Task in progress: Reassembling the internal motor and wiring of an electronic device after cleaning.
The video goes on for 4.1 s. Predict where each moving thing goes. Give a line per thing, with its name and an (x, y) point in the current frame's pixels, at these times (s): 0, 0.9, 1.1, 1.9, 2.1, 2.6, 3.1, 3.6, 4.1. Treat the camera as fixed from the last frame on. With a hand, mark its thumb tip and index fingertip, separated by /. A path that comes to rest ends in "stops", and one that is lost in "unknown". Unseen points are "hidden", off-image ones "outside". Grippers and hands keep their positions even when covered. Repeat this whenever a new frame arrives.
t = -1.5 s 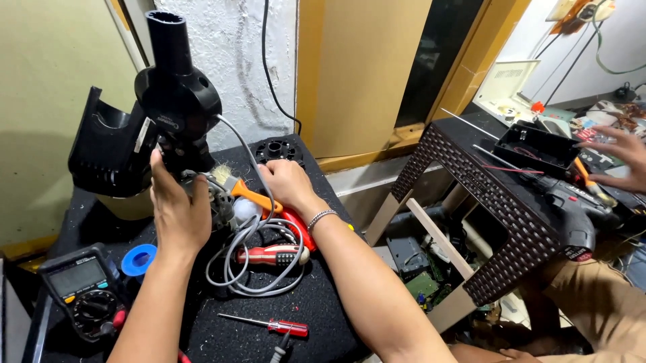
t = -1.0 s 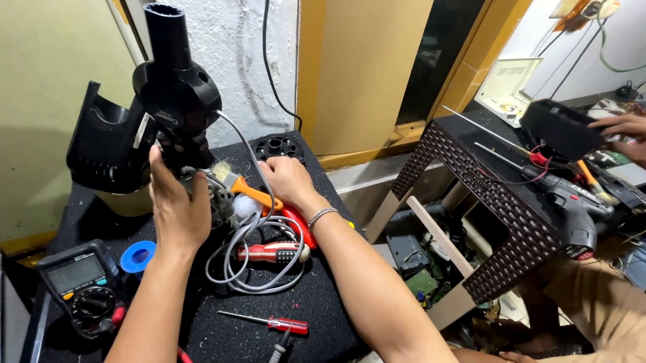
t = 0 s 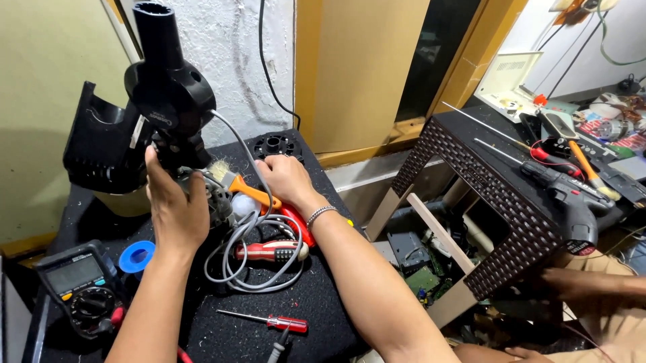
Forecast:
left hand: (194, 174)/(149, 146) (175, 179)/(144, 146) (178, 182)/(145, 147) (179, 186)/(147, 148) (179, 185)/(146, 148) (176, 186)/(146, 149) (176, 186)/(149, 149) (175, 188)/(145, 149) (180, 174)/(146, 142)

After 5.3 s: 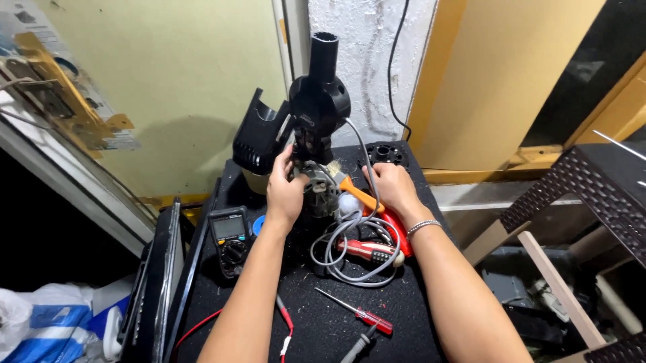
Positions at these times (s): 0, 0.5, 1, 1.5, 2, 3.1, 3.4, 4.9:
red utility knife: (393, 222) (392, 221) (391, 224) (392, 224) (394, 227) (395, 213) (396, 208) (349, 183)
right hand: (364, 168)/(371, 188) (364, 168)/(370, 186) (371, 166)/(377, 188) (372, 167)/(382, 188) (369, 168)/(372, 183) (383, 182)/(389, 187) (405, 135)/(396, 137) (334, 183)/(348, 191)

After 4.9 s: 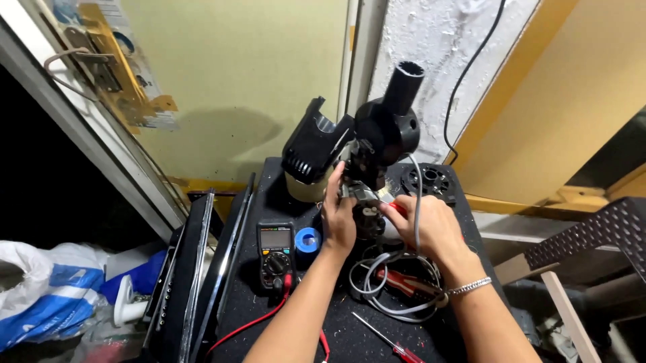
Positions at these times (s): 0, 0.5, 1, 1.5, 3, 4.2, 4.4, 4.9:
red utility knife: (399, 209) (401, 207) (399, 202) (402, 202) (492, 242) (415, 203) stops
right hand: (385, 207)/(395, 216) (383, 204)/(398, 217) (379, 203)/(395, 211) (379, 203)/(403, 213) (474, 232)/(484, 239) (396, 201)/(398, 199) stops

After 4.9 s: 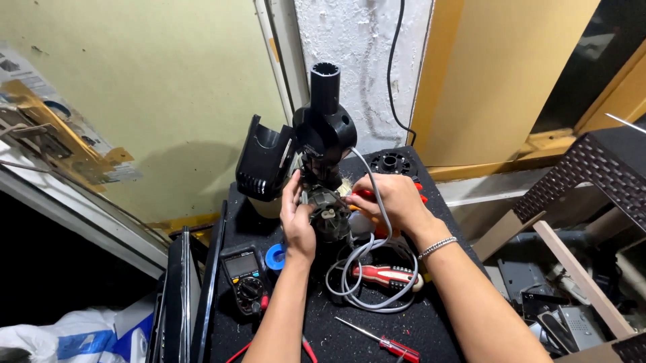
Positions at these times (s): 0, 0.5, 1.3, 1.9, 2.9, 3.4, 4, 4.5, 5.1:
black fan motor assembly with grey cord: (323, 167) (321, 166) (323, 165) (322, 165) (323, 163) (331, 161) (332, 158) stops
red utility knife: (369, 195) (373, 194) (379, 193) (381, 192) (393, 179) (439, 147) (408, 192) (379, 159) (376, 158)
right hand: (349, 195)/(355, 194) (347, 196)/(353, 195) (352, 194)/(360, 196) (355, 194)/(363, 196) (377, 177)/(378, 178) (436, 153)/(441, 136) (342, 196)/(344, 193) (328, 192)/(332, 192) (327, 191)/(334, 194)

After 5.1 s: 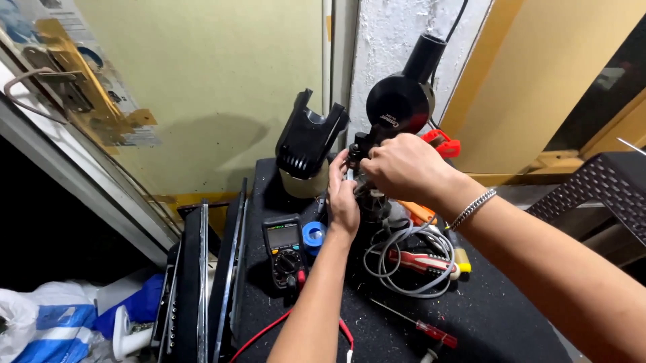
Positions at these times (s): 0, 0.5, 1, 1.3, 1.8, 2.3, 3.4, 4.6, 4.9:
red utility knife: (435, 143) (427, 149) (429, 143) (426, 149) (426, 142) (441, 144) (504, 203) (484, 231) (484, 231)
orange-handled paintbrush: (415, 210) (415, 210) (415, 210) (415, 210) (415, 210) (415, 210) (415, 210) (409, 199) (428, 181)
right hand: (378, 171)/(384, 176) (371, 177)/(372, 179) (375, 175)/(377, 178) (372, 182)/(374, 181) (371, 175)/(373, 177) (381, 172)/(382, 172) (499, 211)/(488, 203) (399, 209)/(408, 206) (417, 185)/(422, 177)

